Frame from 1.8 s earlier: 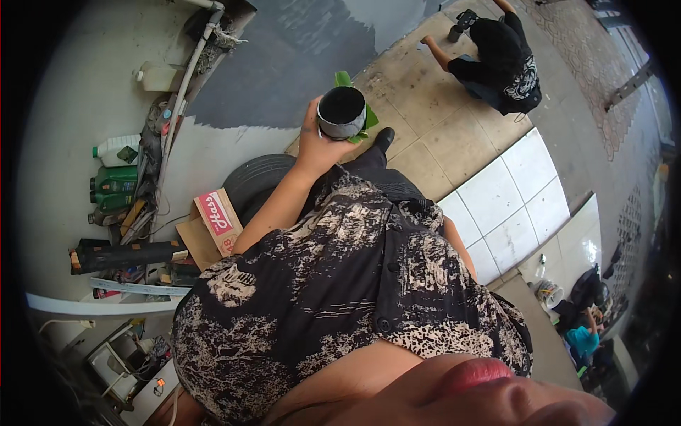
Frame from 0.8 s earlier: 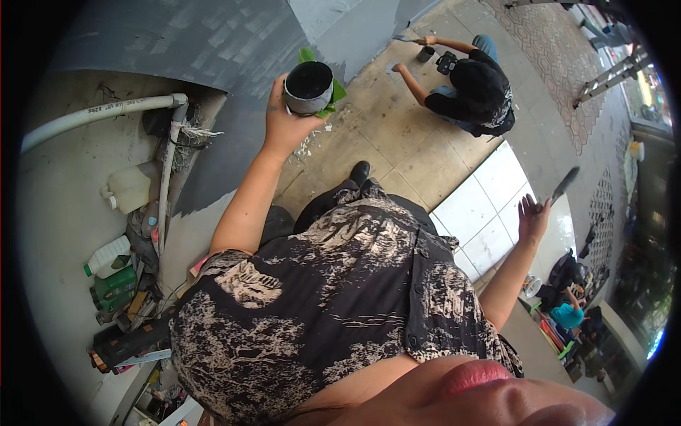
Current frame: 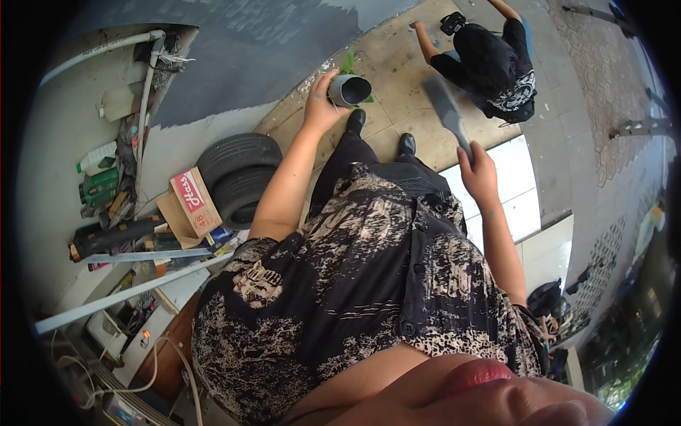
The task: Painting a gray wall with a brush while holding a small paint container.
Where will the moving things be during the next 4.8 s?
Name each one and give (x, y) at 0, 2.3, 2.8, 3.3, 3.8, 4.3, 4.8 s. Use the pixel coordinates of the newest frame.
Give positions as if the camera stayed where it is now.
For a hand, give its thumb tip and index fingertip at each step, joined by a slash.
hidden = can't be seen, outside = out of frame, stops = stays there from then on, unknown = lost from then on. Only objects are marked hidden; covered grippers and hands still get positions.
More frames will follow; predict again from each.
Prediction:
small gray paint cup wrapped in a green leaf: (349, 91) (293, 283) (290, 257) (305, 256) (308, 231) (274, 234) (289, 282)
gray paintbrush: (451, 118) (237, 269) (237, 244) (249, 241) (257, 212) (227, 220) (238, 270)
left hand: (347, 105)/(336, 72) (320, 315)/(314, 272) (317, 291)/(312, 245) (332, 290)/(326, 241) (335, 272)/(328, 221) (304, 268)/(292, 222) (318, 308)/(303, 272)

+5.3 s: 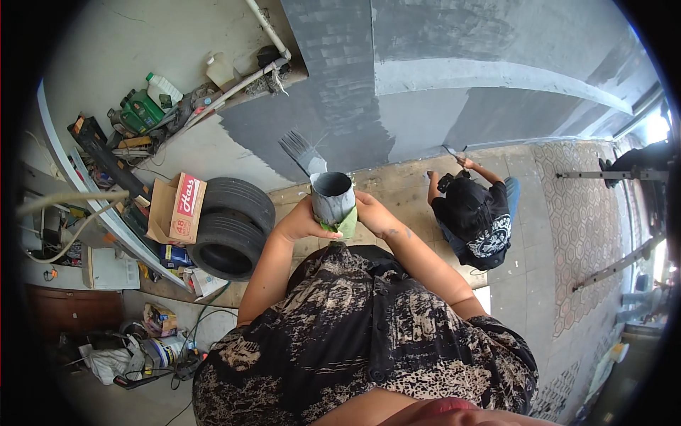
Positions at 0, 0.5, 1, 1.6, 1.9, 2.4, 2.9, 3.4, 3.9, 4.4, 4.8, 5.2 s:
small gray paint cup wrapped in a green leaf: (332, 198) (253, 122) (223, 88) (229, 93) (232, 95) (236, 101) (231, 108) (228, 116) (223, 99) (249, 90) (296, 77) (315, 74)
gray paintbrush: (310, 161) (323, 96) outside outside outside outside (273, 1) (303, 18) (261, 72) (255, 82) (304, 69) (321, 67)
left hand: (338, 236)/(342, 197) (255, 144)/(256, 114) (227, 107)/(225, 80) (233, 112)/(231, 85) (235, 115)/(234, 88) (238, 124)/(238, 94) (233, 129)/(231, 98) (234, 131)/(224, 107) (229, 105)/(213, 87) (249, 102)/(240, 77) (297, 89)/(292, 61) (315, 86)/(311, 56)
right hand: (347, 194)/(336, 194) (328, 121)/(328, 123) outside outside outside outside (292, 3)/(303, 6) (315, 25)/(326, 31) (275, 88)/(277, 79) (278, 92)/(267, 82) (323, 87)/(316, 72) (329, 85)/(333, 76)

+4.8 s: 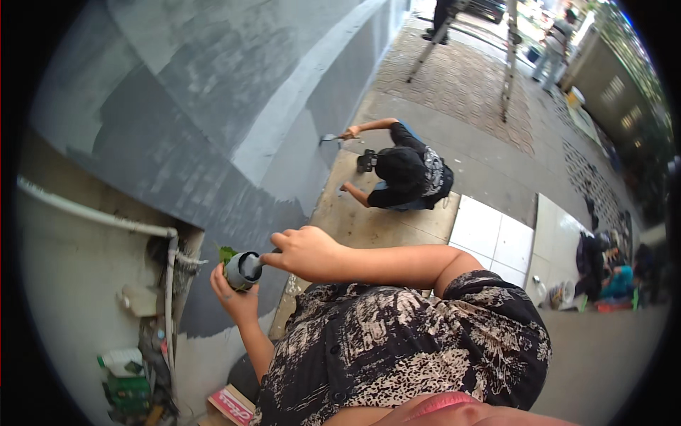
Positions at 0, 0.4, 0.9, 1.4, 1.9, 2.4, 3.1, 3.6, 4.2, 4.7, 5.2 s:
small gray paint cup wrapped in a green leaf: (243, 271) (254, 252) (245, 252) (228, 272) (220, 290) (214, 301) (222, 297) (231, 297) (231, 298) (228, 300) (222, 302)
gray paintbrush: (255, 265) (269, 249) (254, 253) (238, 265) (219, 307) (214, 305) (212, 306) (216, 305) (217, 308) stops
left hand: (255, 278)/(224, 263) (266, 260)/(234, 242) (257, 261)/(226, 243) (238, 275)/(209, 264) (230, 292)/(200, 282) (225, 304)/(197, 296) (236, 303)/(205, 294) (249, 310)/(219, 292) (248, 310)/(217, 293) (245, 310)/(215, 293) (241, 310)/(214, 296)
right hand: (290, 262)/(267, 257) (295, 256)/(287, 245) (276, 273)/(270, 262) (251, 262)/(250, 258) (246, 323)/(233, 316) (225, 305)/(223, 301) (232, 307)/(224, 300) (245, 314)/(229, 308) (247, 314)/(232, 309) (255, 324)/(234, 322) (250, 319)/(233, 316)

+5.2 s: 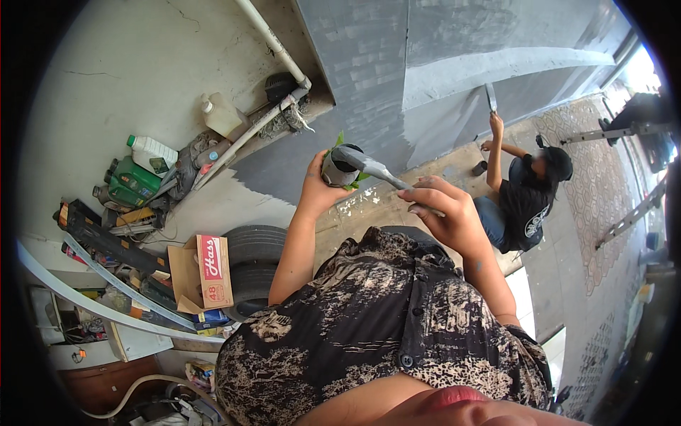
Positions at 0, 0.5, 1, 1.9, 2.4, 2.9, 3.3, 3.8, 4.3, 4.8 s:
small gray paint cup wrapped in a green leaf: (342, 166) (286, 137) (270, 120) (343, 71) (325, 93) (298, 132) (297, 141) (311, 144) (316, 144) (321, 160)
gray paintbrush: (377, 170) (310, 123) (288, 98) (395, 43) (410, 5) outside outside outside outside outside
left hand: (355, 189)/(336, 154) (299, 158)/(279, 127) (284, 137)/(266, 110) (362, 91)/(334, 64) (350, 109)/(313, 91) (330, 145)/(293, 130) (329, 154)/(289, 139) (344, 158)/(303, 140) (351, 161)/(307, 141) (356, 177)/(309, 156)
right hand: (412, 212)/(403, 195) (370, 136)/(359, 126) (329, 107)/(323, 100) (445, 59)/(434, 54) (471, 21)/(455, 14) outside outside outside outside outside

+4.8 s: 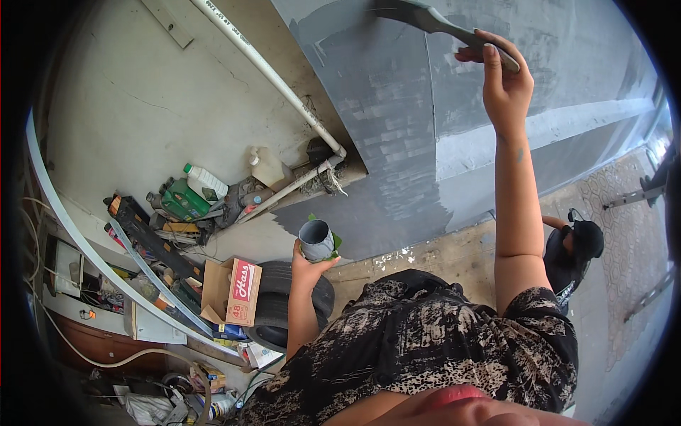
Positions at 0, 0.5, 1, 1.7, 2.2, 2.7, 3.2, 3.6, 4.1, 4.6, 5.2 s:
small gray paint cup wrapped in a green leaf: (316, 240) (316, 242) (302, 256) (311, 253) (316, 247) (312, 244) (317, 244) (313, 251) (310, 252) (321, 243) (326, 240)
gray paintbrush: (433, 21) (347, 67) (429, 55) (437, 45) (438, 53) (438, 37) (353, 90) (354, 101) (427, 82) (444, 70) (384, 97)
left hand: (338, 258)/(310, 233) (337, 261)/(309, 235) (323, 273)/(298, 249) (331, 271)/(306, 244) (336, 266)/(310, 237) (333, 264)/(308, 234) (335, 265)/(310, 237) (332, 270)/(307, 242) (330, 270)/(306, 243) (341, 262)/(316, 234) (348, 259)/(321, 230)
right hand: (491, 47)/(482, 33) (402, 82)/(393, 67) (471, 86)/(467, 71) (471, 77)/(468, 63) (473, 82)/(471, 70) (479, 65)/(475, 52) (394, 111)/(387, 98) (397, 127)/(392, 113) (463, 111)/(460, 98) (474, 98)/(472, 86) (418, 121)/(415, 108)

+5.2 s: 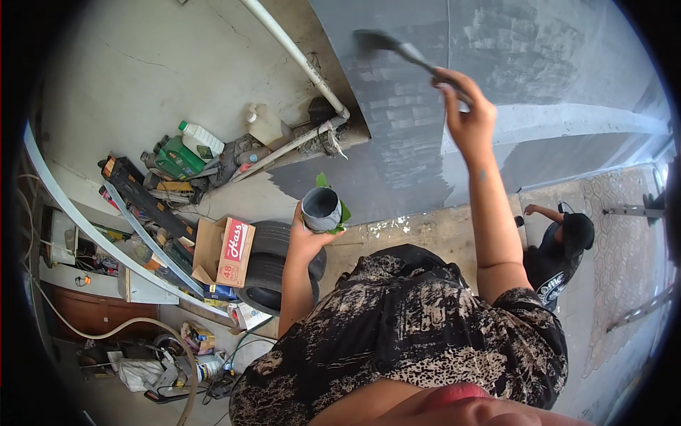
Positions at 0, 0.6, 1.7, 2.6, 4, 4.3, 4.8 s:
small gray paint cup wrapped in a green leaf: (321, 209) (322, 205) (327, 202) hidden (307, 233) (299, 236) (313, 225)
gray paintbrush: (406, 53) (383, 51) (460, 62) (442, 83) (373, 122) (426, 99) (379, 105)
right hand: (443, 86)/(443, 70) (424, 83)/(422, 68) (496, 102)/(496, 88) (473, 119)/(471, 106) (422, 153)/(417, 141) (465, 142)/(462, 127) (427, 137)/(422, 125)

